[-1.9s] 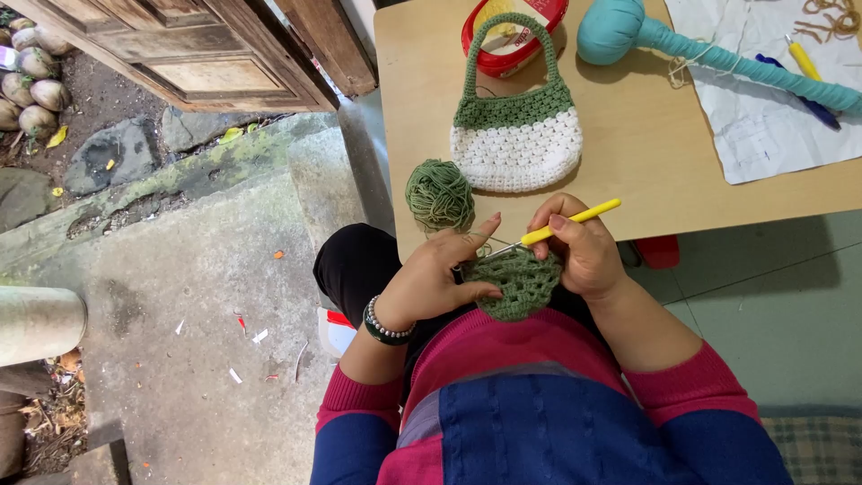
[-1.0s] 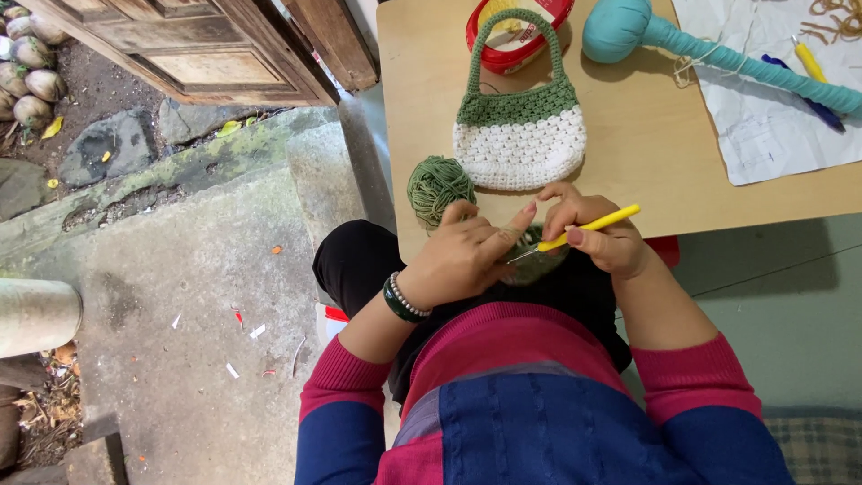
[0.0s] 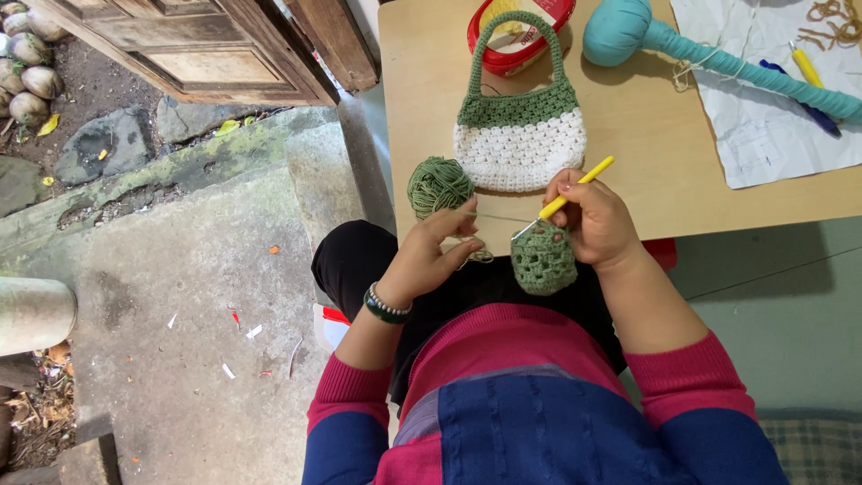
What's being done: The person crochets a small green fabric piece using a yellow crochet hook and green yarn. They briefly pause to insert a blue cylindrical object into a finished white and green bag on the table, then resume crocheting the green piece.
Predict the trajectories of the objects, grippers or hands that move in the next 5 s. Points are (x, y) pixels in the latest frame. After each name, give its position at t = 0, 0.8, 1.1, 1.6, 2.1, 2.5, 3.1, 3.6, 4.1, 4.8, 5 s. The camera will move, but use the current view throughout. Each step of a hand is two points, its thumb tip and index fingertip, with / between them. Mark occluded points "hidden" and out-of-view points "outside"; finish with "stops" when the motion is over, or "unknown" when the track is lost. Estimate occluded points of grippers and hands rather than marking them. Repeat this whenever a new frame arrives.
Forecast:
yellow crochet hook: (566, 195) (548, 220) (545, 223) (545, 221) (546, 219) (549, 205) (563, 211) (573, 227) (577, 238) (590, 237) (600, 252)
small green crochet piece: (543, 259) (542, 296) (532, 301) (538, 282) (541, 284) (533, 269) (532, 274) (527, 283) (528, 289) (535, 301) (540, 301)
left hand: (481, 246)/(481, 224) (499, 280)/(492, 281) (495, 299)/(497, 286) (495, 251)/(501, 241) (483, 253)/(497, 245) (509, 248)/(500, 195) (519, 264)/(497, 195) (517, 266)/(496, 201) (515, 274)/(494, 208) (519, 292)/(514, 231) (518, 297)/(519, 235)
right hand: (561, 186)/(547, 197) (540, 211)/(526, 225) (541, 213)/(525, 226) (541, 210)/(523, 224) (540, 213)/(522, 226) (547, 197)/(526, 205) (542, 216)/(535, 214) (550, 222)/(547, 222) (552, 232)/(550, 234) (572, 240)/(571, 235) (570, 259)/(571, 257)

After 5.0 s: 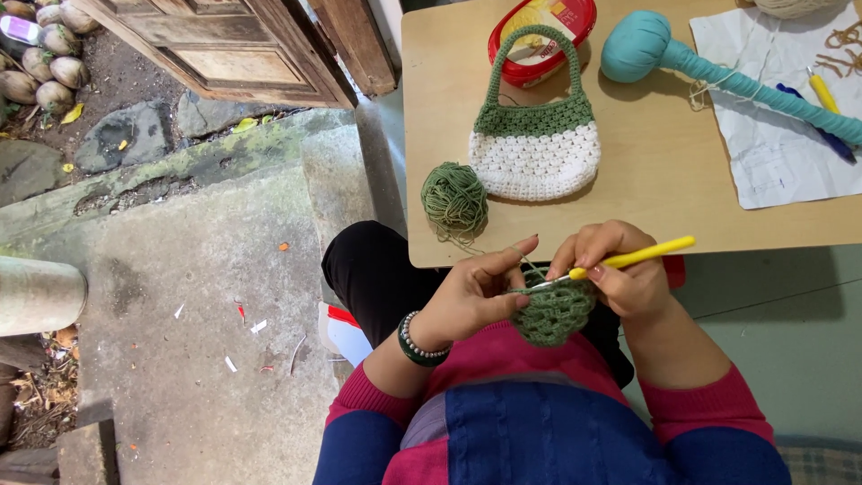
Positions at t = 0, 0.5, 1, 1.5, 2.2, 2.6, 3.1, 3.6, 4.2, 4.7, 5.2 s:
yellow crochet hook: (614, 263) (619, 285) (589, 307) (590, 273) (565, 263) (584, 272) (613, 301) (613, 322) (627, 337) (625, 346) (596, 339)
small green crochet piece: (551, 309) (547, 318) (538, 315) (536, 314) (526, 288) (529, 279) (521, 319) (521, 327) (515, 331) (513, 334) (536, 332)
left hand: (530, 303)/(533, 243) (521, 298)/(530, 241) (520, 292)/(535, 243) (526, 284)/(536, 243) (523, 257)/(496, 222) (530, 273)/(504, 221) (521, 300)/(520, 248) (529, 317)/(541, 261) (527, 320)/(544, 262) (530, 325)/(548, 261) (544, 322)/(556, 251)
right hand: (584, 268)/(585, 266) (581, 288)/(581, 286) (560, 313)/(548, 294) (580, 272)/(561, 278) (561, 253)/(550, 254) (582, 269)/(566, 262) (589, 313)/(577, 302) (578, 327)/(572, 317) (593, 340)/(583, 334) (588, 344)/(580, 340) (567, 342)/(559, 338)

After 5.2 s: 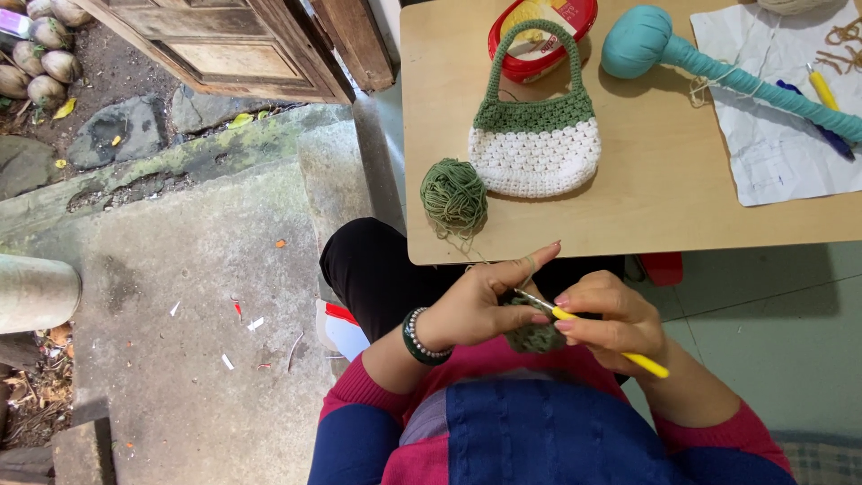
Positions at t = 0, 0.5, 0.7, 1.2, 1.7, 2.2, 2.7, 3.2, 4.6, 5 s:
yellow crochet hook: (595, 334) (606, 327) (612, 333) (631, 348) (622, 358) (595, 325) (591, 322) (603, 307) (624, 298) (632, 306)
small green crochet piece: (535, 327) (536, 322) (533, 324) (526, 345) (500, 360) (529, 304) (527, 317) (548, 299) (534, 310) (518, 318)
left hand: (543, 318)/(555, 246) (544, 315)/(536, 231) (544, 321)/(539, 235) (538, 332)/(549, 252) (512, 351)/(551, 285) (524, 311)/(531, 245) (532, 316)/(527, 234) (546, 287)/(500, 229) (529, 294)/(495, 208) (522, 307)/(517, 220)
right hand: (566, 337)/(558, 334) (582, 331)/(572, 322) (586, 335)/(578, 330) (594, 344)/(592, 344) (583, 365)/(578, 364) (569, 336)/(564, 327) (570, 331)/(560, 324) (581, 296)/(578, 284) (597, 309)/(591, 301) (608, 317)/(594, 309)

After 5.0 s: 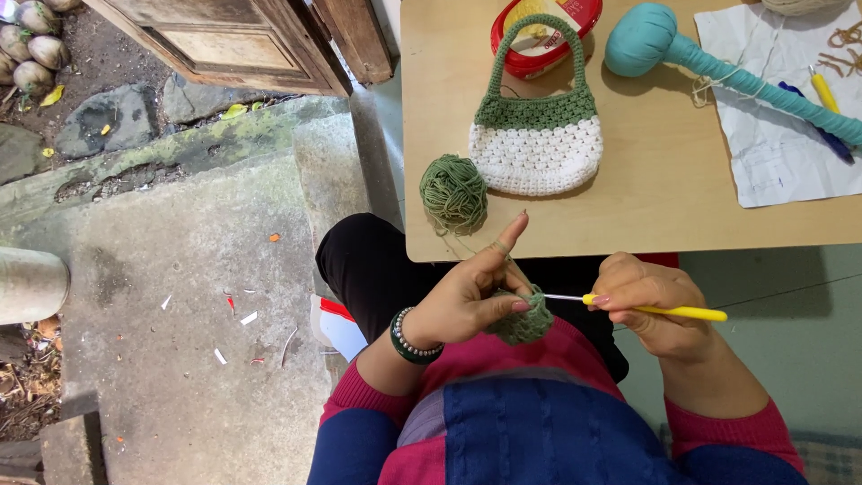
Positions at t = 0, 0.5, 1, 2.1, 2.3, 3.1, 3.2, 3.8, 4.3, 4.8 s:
yellow crochet hook: (638, 306) (592, 287) (580, 269) (634, 307) (602, 296) (582, 320) (602, 310) (556, 313) (629, 306) (579, 263)
small green crochet piece: (521, 317) (533, 299) (527, 303) (519, 329) (534, 314) (532, 315) (536, 326) (522, 318) (523, 294) (536, 299)
left hand: (525, 306)/(521, 217) (533, 297)/(515, 213) (533, 276)/(472, 205) (524, 311)/(520, 226) (537, 302)/(528, 225) (534, 306)/(518, 223) (536, 305)/(526, 229) (531, 302)/(519, 221) (525, 293)/(535, 231) (532, 291)/(534, 228)
right hand: (614, 317)/(599, 309) (580, 289)/(568, 284) (571, 259)/(559, 258) (620, 317)/(603, 305) (592, 298)/(570, 296) (557, 315)/(559, 304) (573, 310)/(571, 306) (532, 297)/(530, 296) (596, 309)/(578, 298) (567, 256)/(558, 258)

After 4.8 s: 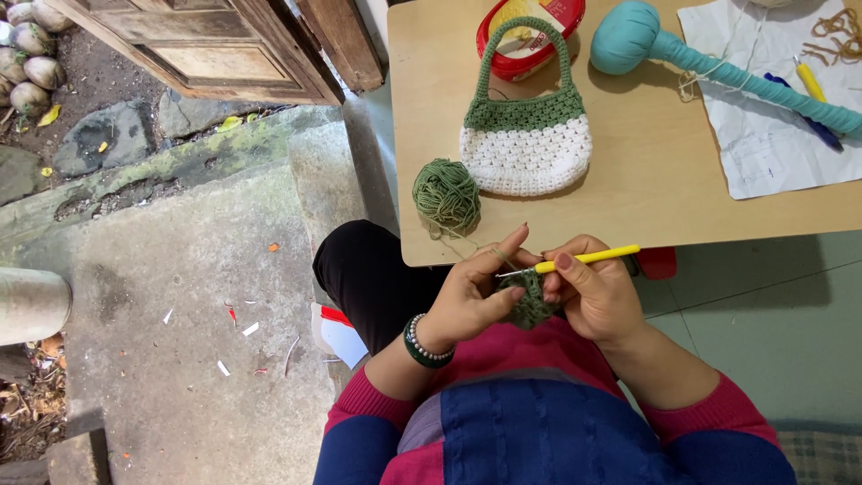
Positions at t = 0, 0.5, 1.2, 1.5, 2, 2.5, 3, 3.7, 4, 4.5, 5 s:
yellow crochet hook: (571, 261) (550, 267) (615, 298) (629, 301) (583, 278) (573, 260) (598, 263) (614, 279) (580, 276) (563, 274) (609, 298)
small green crochet piece: (529, 299) (506, 232) (523, 322) (516, 326) (531, 311) (523, 304) (527, 321) (526, 324) (527, 310) (517, 271) (533, 320)
left hand: (524, 291)/(523, 229) (524, 257)/(490, 229) (535, 298)/(523, 234) (531, 304)/(540, 265) (543, 290)/(537, 237) (526, 281)/(500, 219) (535, 309)/(522, 229) (537, 319)/(534, 234) (532, 299)/(508, 224) (513, 274)/(477, 223) (523, 306)/(505, 240)
right hand: (558, 255)/(550, 257) (553, 258)/(540, 259) (589, 300)/(585, 291) (602, 307)/(593, 299) (575, 274)/(563, 274) (566, 250)/(555, 254) (587, 262)/(577, 265) (594, 284)/(584, 283) (572, 272)/(563, 276) (566, 268)/(555, 264) (585, 302)/(580, 294)

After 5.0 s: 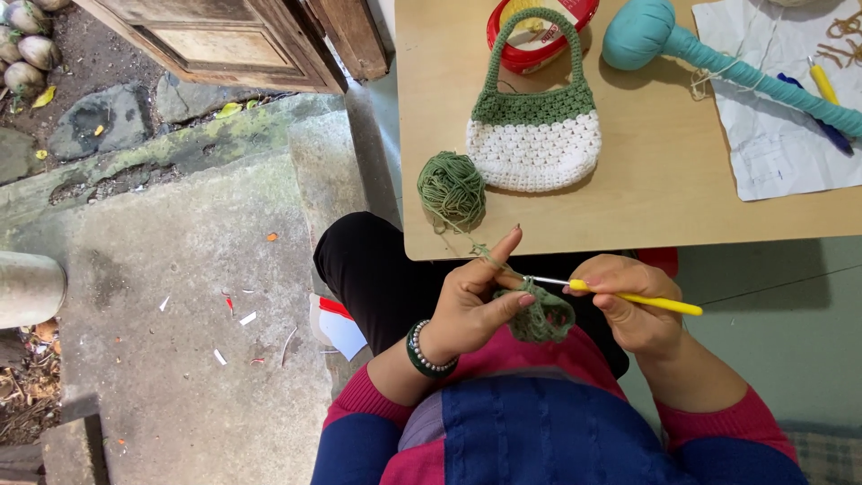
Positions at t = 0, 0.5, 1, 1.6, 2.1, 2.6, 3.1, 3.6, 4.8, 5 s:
yellow crochet hook: (620, 295) (629, 310) (618, 327) (629, 308) (585, 248) (575, 249) (578, 217) (600, 172) (580, 215) (584, 221)
small green crochet piece: (541, 315) (530, 348) (533, 337) (529, 339) (530, 301) (518, 293) (553, 262) (546, 184) (532, 198) (534, 206)
left hand: (531, 301)/(515, 233) (524, 326)/(538, 259) (525, 321)/(535, 250) (531, 318)/(539, 245) (528, 294)/(527, 215) (530, 284)/(488, 208) (516, 262)/(521, 184) (493, 174)/(506, 128) (506, 226)/(497, 205) (511, 248)/(492, 203)
right hand: (595, 298)/(590, 290) (601, 316)/(593, 309) (581, 325)/(575, 317) (602, 311)/(592, 304) (570, 242)/(567, 244) (587, 234)/(550, 242) (568, 211)/(546, 225) (595, 170)/(569, 176) (631, 188)/(598, 195) (628, 188)/(607, 193)

